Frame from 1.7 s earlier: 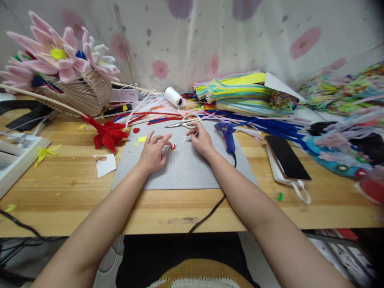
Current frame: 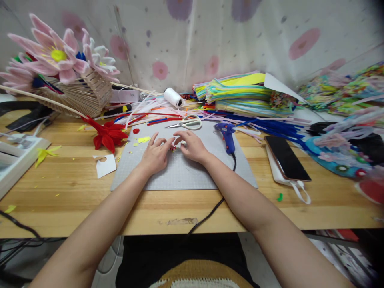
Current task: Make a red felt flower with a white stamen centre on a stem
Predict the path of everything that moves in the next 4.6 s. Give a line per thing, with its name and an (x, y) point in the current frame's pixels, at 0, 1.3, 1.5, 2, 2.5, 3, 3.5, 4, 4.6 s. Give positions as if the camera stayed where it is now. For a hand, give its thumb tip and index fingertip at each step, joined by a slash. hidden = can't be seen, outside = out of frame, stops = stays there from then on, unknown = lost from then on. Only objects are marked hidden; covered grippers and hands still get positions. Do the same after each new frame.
right hand: (183, 145)/(173, 136) (186, 142)/(177, 131) (184, 145)/(174, 135) (184, 146)/(173, 137) (184, 146)/(172, 135) (182, 148)/(171, 138) (182, 148)/(170, 138) (183, 146)/(172, 135) (198, 136)/(194, 127)

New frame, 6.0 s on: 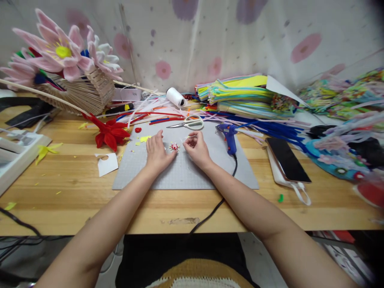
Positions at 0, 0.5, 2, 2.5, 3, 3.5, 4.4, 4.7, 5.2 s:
left hand: (175, 150)/(164, 130) (171, 151)/(165, 131) (166, 154)/(175, 133) (166, 155)/(175, 134) (165, 153)/(173, 132) (166, 153)/(173, 132) (166, 154)/(174, 132) (166, 144)/(163, 128) (172, 145)/(164, 128)
right hand: (184, 143)/(190, 136) (179, 149)/(182, 141) (178, 150)/(179, 145) (184, 147)/(187, 140) (178, 151)/(180, 141) (175, 151)/(177, 143) (177, 152)/(178, 143) (180, 143)/(182, 136) (175, 146)/(178, 137)

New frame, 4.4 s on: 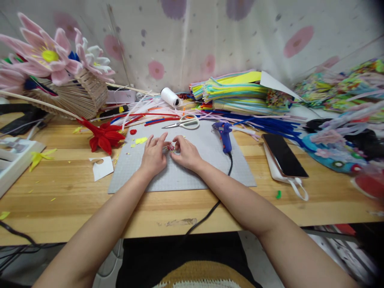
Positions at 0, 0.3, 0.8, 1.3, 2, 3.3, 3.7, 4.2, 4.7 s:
small white stamen: hidden hidden hidden hidden (183, 139) (185, 137) (187, 135) (180, 137) (176, 144)
left hand: (162, 155)/(169, 133) (162, 145)/(157, 129) (167, 146)/(158, 129) (168, 145)/(159, 129) (160, 143)/(156, 132) (163, 139)/(160, 129) (182, 138)/(180, 124) (166, 129)/(166, 118) (160, 147)/(166, 133)
right hand: (173, 152)/(173, 143) (175, 144)/(177, 136) (170, 147)/(173, 137) (172, 146)/(173, 138) (186, 139)/(186, 135) (189, 132)/(192, 127) (190, 131)/(194, 127) (182, 136)/(185, 133) (177, 142)/(180, 139)

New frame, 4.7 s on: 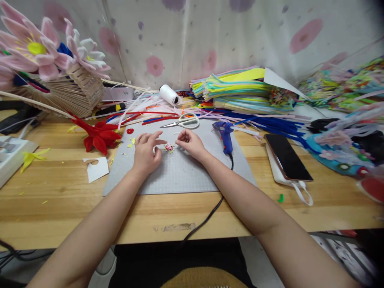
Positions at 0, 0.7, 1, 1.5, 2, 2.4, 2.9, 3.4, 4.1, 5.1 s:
left hand: (157, 148)/(163, 133) (158, 151)/(168, 134) (160, 153)/(171, 135) (160, 153)/(173, 137) (160, 154)/(173, 136) (159, 154)/(172, 136) (159, 154)/(173, 137) (158, 153)/(170, 133) (152, 150)/(154, 128) (164, 137)/(162, 121)
right hand: (175, 142)/(179, 139) (175, 142)/(178, 139) (175, 144)/(178, 140) (177, 146)/(177, 143) (181, 146)/(178, 141) (177, 147)/(177, 142) (177, 147)/(175, 142) (185, 136)/(186, 131) (183, 135)/(182, 128) (186, 131)/(186, 125)

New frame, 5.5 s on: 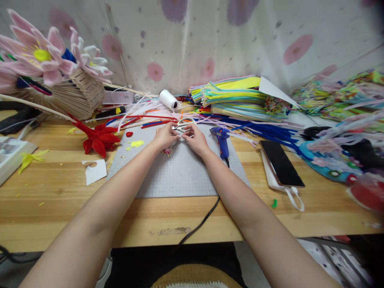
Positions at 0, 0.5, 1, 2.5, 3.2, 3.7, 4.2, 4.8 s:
small white stamen: (181, 138) (179, 135) (174, 139) (170, 144) (167, 147) (167, 148) (168, 147) hidden
left hand: (179, 139)/(179, 127) (171, 139)/(176, 125) (173, 137)/(170, 128) (152, 146)/(150, 133) (157, 158)/(165, 139) (157, 159)/(167, 139) stops
right hand: (182, 136)/(184, 130) (185, 131)/(188, 126) (176, 138)/(178, 132) (170, 142)/(171, 136) (168, 145)/(167, 141) (167, 147)/(167, 142) (167, 146)/(167, 142) (172, 144)/(170, 138)

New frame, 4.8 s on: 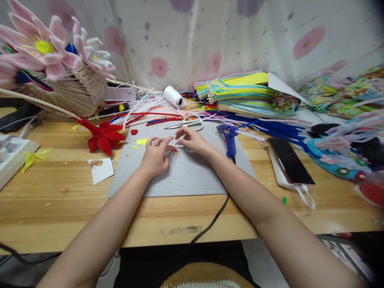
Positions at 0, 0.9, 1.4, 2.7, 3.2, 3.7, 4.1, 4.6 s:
left hand: (165, 158)/(176, 138) (171, 149)/(171, 134) (172, 149)/(171, 134) (171, 149)/(170, 131) (164, 152)/(168, 132) (167, 154)/(175, 137) (165, 154)/(171, 136) (147, 147)/(147, 132)
right hand: (179, 142)/(176, 136) (179, 148)/(173, 140) (181, 148)/(173, 142) (180, 148)/(174, 142) (182, 147)/(175, 139) (187, 140)/(182, 131) (191, 137)/(187, 129) (185, 137)/(181, 128)

